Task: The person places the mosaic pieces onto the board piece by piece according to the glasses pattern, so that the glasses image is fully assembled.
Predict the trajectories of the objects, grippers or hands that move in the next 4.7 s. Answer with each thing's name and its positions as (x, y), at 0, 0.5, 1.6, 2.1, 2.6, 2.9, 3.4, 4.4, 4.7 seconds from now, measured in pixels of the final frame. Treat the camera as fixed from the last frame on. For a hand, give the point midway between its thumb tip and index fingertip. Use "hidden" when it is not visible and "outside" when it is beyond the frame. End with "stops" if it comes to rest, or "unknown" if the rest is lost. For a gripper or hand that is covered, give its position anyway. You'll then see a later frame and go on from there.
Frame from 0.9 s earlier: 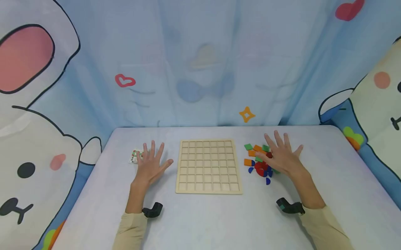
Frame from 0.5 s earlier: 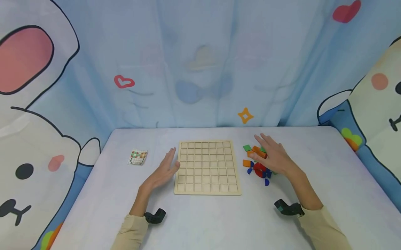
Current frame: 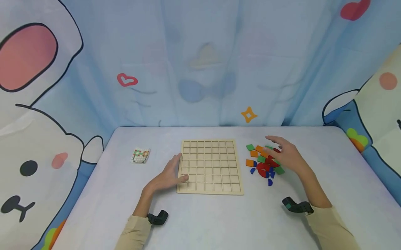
red quarter-circle tile: (276, 150) (276, 150) (276, 151) (276, 150) (276, 149) (275, 143) (215, 148) (199, 151) (199, 151)
left hand: (197, 162) (200, 172) (198, 172) unknown
right hand: (273, 143) (284, 147) (285, 153) (284, 152) (283, 153) (280, 147) (224, 150) (210, 151) (210, 151)

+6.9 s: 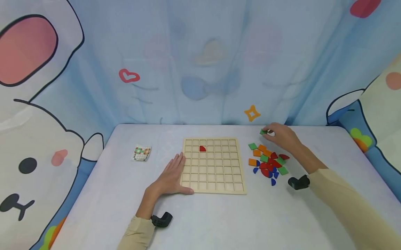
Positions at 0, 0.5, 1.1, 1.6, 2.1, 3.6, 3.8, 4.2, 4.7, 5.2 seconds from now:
green square tile: (264, 132) (212, 136) (195, 148) stops
right hand: (271, 135) (223, 138) (207, 149) (206, 151) (207, 151) (225, 148) (246, 145) (286, 145) (291, 155) (292, 158)

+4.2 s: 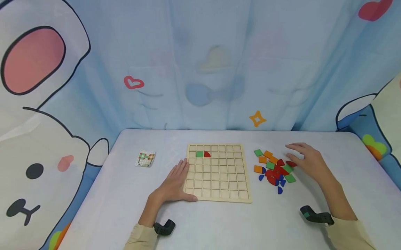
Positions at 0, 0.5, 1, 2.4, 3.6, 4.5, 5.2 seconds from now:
red quarter-circle tile: (291, 164) (291, 163) (290, 161) (192, 152) stops
right hand: (293, 151) (298, 161) (300, 164) (204, 154) (206, 156) (272, 168) (296, 171)

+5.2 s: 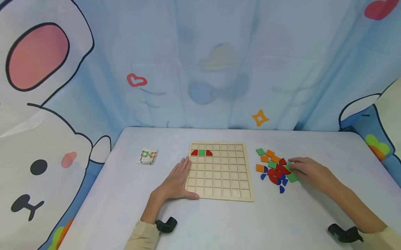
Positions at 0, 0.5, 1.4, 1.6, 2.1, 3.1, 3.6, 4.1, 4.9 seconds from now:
green square tile: (289, 167) (289, 168) (233, 161) (209, 160) (194, 159) stops
right hand: (299, 171) (298, 171) (243, 161) (220, 160) (205, 158) (207, 161) (211, 161) (242, 162) (278, 164)

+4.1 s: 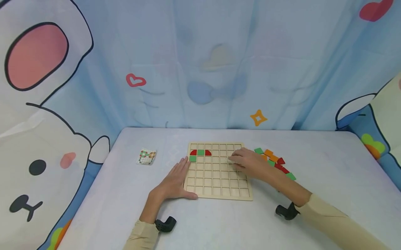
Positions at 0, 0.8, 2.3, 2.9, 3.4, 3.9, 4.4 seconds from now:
red quarter-circle tile: (281, 161) hidden (285, 153) (203, 166) (192, 165) stops
right hand: (241, 161) (276, 164) (289, 155) (214, 167) (204, 167) (205, 167) (228, 165)

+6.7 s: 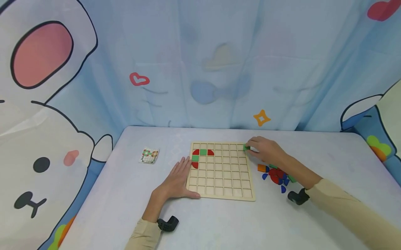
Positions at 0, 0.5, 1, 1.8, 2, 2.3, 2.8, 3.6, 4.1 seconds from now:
green square tile: (247, 148) (224, 159) (209, 161) (202, 165) stops
right hand: (256, 149) (235, 160) (220, 162) (213, 166) (213, 166) (212, 167) (245, 150) (283, 150) (288, 168)

